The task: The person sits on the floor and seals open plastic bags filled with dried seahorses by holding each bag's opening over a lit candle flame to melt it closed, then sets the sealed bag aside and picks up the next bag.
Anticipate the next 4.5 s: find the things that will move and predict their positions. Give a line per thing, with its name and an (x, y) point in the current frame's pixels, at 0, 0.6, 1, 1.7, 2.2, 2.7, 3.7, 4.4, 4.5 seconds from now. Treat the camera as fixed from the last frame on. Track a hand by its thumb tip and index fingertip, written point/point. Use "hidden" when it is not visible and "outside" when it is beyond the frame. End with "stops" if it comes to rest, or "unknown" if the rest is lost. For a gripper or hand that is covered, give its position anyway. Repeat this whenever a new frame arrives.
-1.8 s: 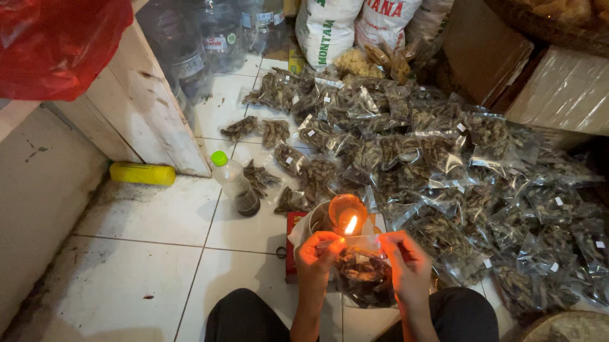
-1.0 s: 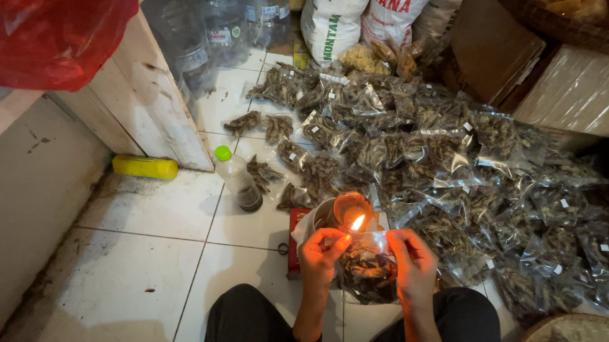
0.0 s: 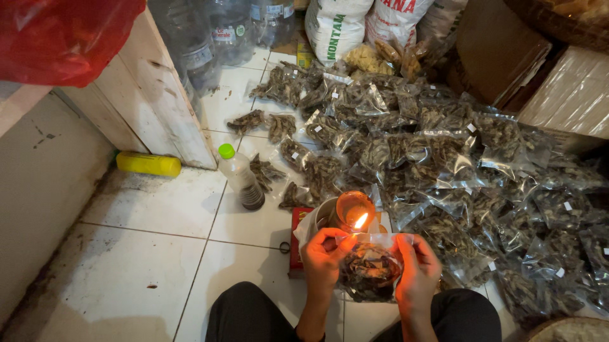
clear plastic bag of dried seahorses: (369, 269) (368, 267) (369, 266) (370, 268) (374, 264) (373, 265) (372, 266) (389, 279) (393, 286)
left hand: (351, 240)/(345, 236) (347, 242)/(343, 239) (348, 240)/(344, 237) (349, 246)/(346, 240) (350, 241)/(346, 239) (349, 240)/(344, 237) (353, 241)/(352, 238) (387, 263)/(384, 259) (389, 265)/(387, 262)
right hand: (407, 241)/(403, 237) (405, 239)/(399, 235) (405, 240)/(401, 237) (404, 240)/(397, 239) (411, 241)/(407, 238) (414, 246)/(410, 243) (418, 250)/(413, 251) (391, 263)/(387, 250) (406, 266)/(401, 255)

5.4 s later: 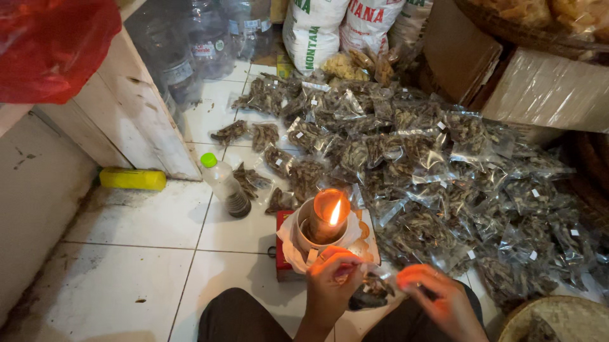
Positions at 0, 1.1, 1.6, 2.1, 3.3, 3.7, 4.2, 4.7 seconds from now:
clear plastic bag of dried seahorses: (370, 290) hidden (290, 161) stops
clear plastic bag of dried seahorses: hidden hidden hidden hidden (389, 298) (396, 280) (381, 294) (394, 307)
left hand: (361, 266)/(358, 260) (368, 269)/(364, 265) (372, 270)/(368, 268) (419, 330)/(419, 280) (382, 280)/(376, 262) (401, 312)/(392, 259) (388, 296)/(383, 272) (379, 292)/(377, 286)

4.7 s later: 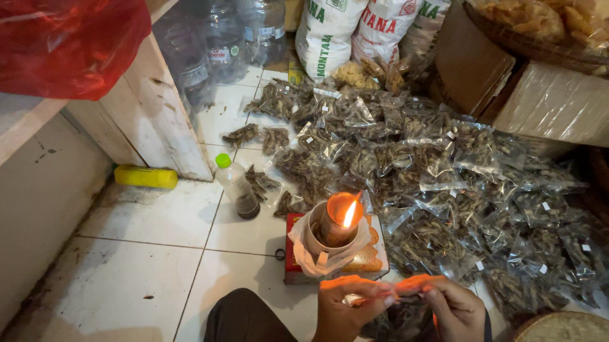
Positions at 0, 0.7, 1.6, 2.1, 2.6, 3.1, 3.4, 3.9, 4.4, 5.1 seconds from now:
clear plastic bag of dried seahorses: (400, 315) (366, 307) (412, 306) (387, 305) (358, 280) (368, 283) (362, 283) (357, 279) (353, 269) (350, 266)
left hand: (386, 299)/(383, 293) (333, 261)/(344, 260) (340, 292)/(339, 259) (348, 276)/(356, 266) (324, 268)/(337, 272) (351, 261)/(347, 254) (350, 259)/(348, 257) (350, 251)/(345, 249) (347, 239)/(341, 238) (343, 242)/(338, 239)
right hand: (427, 288)/(413, 284) (406, 256)/(394, 252) (436, 258)/(427, 248) (412, 264)/(407, 253) (397, 270)/(389, 273) (394, 265)/(385, 265) (393, 265)/(384, 265) (364, 250)/(363, 248) (359, 237)/(363, 238) (359, 238)/(364, 236)

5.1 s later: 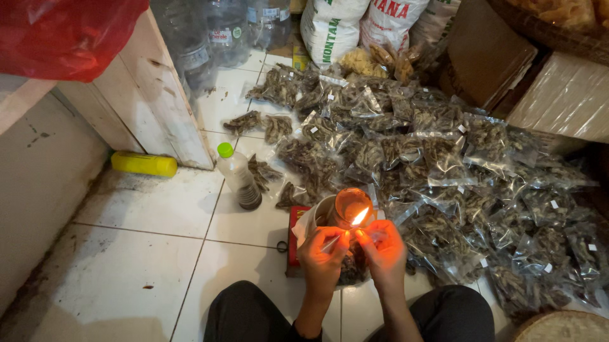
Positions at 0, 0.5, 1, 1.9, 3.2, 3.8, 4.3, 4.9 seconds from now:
clear plastic bag of dried seahorses: (352, 261) (344, 263) (326, 268) (308, 269) (304, 268) (302, 268) (302, 269) (311, 272)
left hand: (347, 237)/(341, 233) (337, 238)/(331, 237) (315, 242)/(311, 241) (298, 241)/(296, 240) (287, 246)/(285, 245) (284, 248)/(281, 247) (283, 249)/(280, 248) (285, 253)/(282, 252)
right hand: (362, 233)/(367, 230) (355, 234)/(360, 232) (336, 236)/(344, 234) (323, 235)/(332, 232) (325, 235)/(326, 237) (324, 235)/(324, 239) (324, 235)/(324, 239) (348, 244)/(360, 238)

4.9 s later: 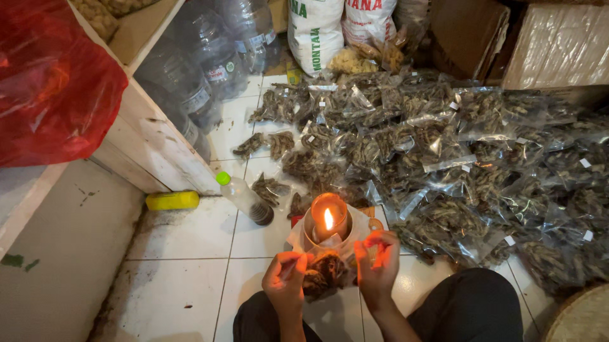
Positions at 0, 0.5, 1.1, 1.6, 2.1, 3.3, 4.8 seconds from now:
clear plastic bag of dried seahorses: (326, 273) (337, 277) (349, 269) (350, 265) (355, 264) (361, 263) (366, 262)
left hand: (303, 258)/(300, 257) (324, 267)/(320, 265) (324, 246)/(321, 242) (324, 240)/(324, 237) (334, 238)/(332, 236) (339, 238)/(336, 233) (343, 237)/(343, 235)
right hand: (356, 241)/(367, 233) (369, 250)/(365, 247) (362, 238)/(361, 242) (366, 229)/(363, 230) (382, 228)/(378, 229) (398, 235)/(396, 237) (408, 237)/(408, 238)

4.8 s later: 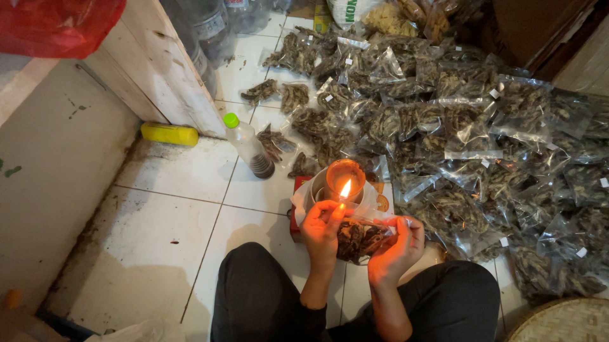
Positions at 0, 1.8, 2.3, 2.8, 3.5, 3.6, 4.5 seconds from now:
clear plastic bag of dried seahorses: (364, 238) (548, 122) (572, 119) stops
clear plastic bag of dried seahorses: hidden hidden hidden hidden (406, 289) (398, 277) (369, 271)
left hand: (339, 209)/(340, 206) (318, 217)/(318, 213) (326, 219)/(325, 215) (348, 224)/(345, 223) (392, 304)/(402, 253) (392, 291)/(388, 252) (352, 244)/(363, 225)
right hand: (403, 221)/(404, 222) (586, 241)/(586, 245) unknown

